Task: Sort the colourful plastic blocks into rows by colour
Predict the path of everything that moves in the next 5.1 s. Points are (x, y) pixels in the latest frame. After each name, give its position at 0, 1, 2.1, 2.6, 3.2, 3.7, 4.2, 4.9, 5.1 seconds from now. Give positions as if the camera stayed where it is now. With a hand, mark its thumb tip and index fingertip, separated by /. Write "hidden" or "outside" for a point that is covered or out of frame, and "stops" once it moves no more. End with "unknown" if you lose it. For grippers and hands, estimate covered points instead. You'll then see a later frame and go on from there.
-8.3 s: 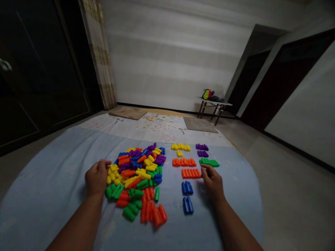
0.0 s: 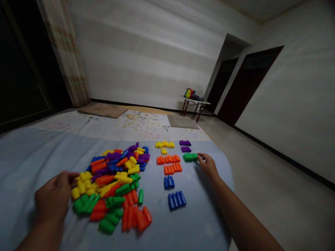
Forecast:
green double block: (115, 202) (127, 196) (151, 179) (192, 168) stops
green double block: (123, 190) (123, 190) (123, 190) (123, 190) (123, 190) (128, 195) (145, 187) (173, 165) (198, 161)
right hand: (197, 157)/(196, 155) (127, 203)/(124, 195) (149, 185)/(150, 175) (196, 172)/(190, 162) (192, 168)/(191, 161) (137, 195)/(129, 190) (153, 183)/(150, 176) (174, 171)/(174, 163) (198, 166)/(200, 161)

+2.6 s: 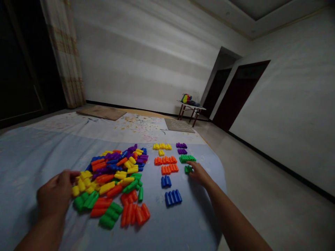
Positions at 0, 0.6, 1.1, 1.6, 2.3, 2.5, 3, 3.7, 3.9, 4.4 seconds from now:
green double block: (130, 186) (130, 186) (131, 189) (146, 183) (171, 164) (194, 162) (194, 167) stops
green double block: hidden hidden (140, 176) (140, 176) (140, 176) (140, 176) (140, 176) (140, 176) (140, 178) (147, 177)
right hand: (192, 173)/(186, 163) (189, 169)/(188, 162) (137, 192)/(130, 187) (152, 181)/(149, 175) (172, 171)/(172, 163) (194, 167)/(196, 162) (198, 169)/(196, 166) (146, 179)/(138, 174) (143, 181)/(137, 175) (146, 180)/(145, 176)

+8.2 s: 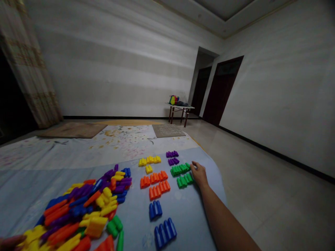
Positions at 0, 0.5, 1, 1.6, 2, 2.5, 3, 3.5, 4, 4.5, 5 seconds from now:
yellow triple block: (96, 227) (96, 227) (96, 227) (96, 227) (98, 229) (117, 220) (156, 166) (158, 168) (155, 170) stops
orange triple block: (106, 245) (106, 245) (106, 245) (106, 245) (106, 245) (106, 245) (106, 245) (106, 245) (106, 245) outside (118, 234)
right hand: (192, 165)/(191, 163) (192, 169)/(191, 165) (194, 168)/(193, 166) (143, 193)/(138, 190) (107, 226)/(102, 222) (126, 216)/(123, 213) (161, 165)/(160, 163) (160, 168)/(160, 167) (129, 203)/(126, 198) outside (115, 248)/(112, 241)

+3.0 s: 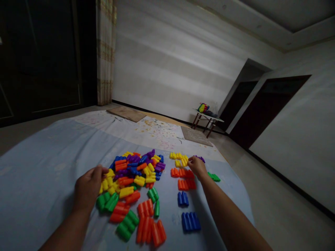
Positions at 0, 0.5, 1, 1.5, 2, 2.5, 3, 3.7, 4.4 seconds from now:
orange triple block: (146, 209) (146, 209) (146, 209) (147, 208) (157, 198) (156, 215) (172, 184) (174, 180) (177, 182)
green single block: (157, 208) (157, 208) (157, 208) (157, 208) (157, 208) (157, 208) (157, 208) (157, 208) (176, 202)
left hand: (103, 168)/(106, 172) (103, 167)/(107, 171) (104, 168)/(108, 171) (112, 169)/(113, 173) stops
right hand: (190, 163)/(189, 161) (187, 165)/(187, 165) (167, 180)/(164, 176) (148, 218)/(142, 204) (158, 205)/(156, 199) (158, 225)/(153, 215) (172, 192)/(168, 182) (175, 185)/(170, 178) (174, 210)/(170, 199)

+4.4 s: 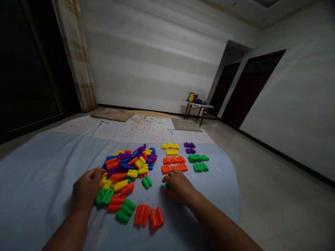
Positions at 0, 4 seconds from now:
green single block: (168, 185) (207, 165)
right hand: (166, 192)/(162, 184) (212, 160)/(209, 162)

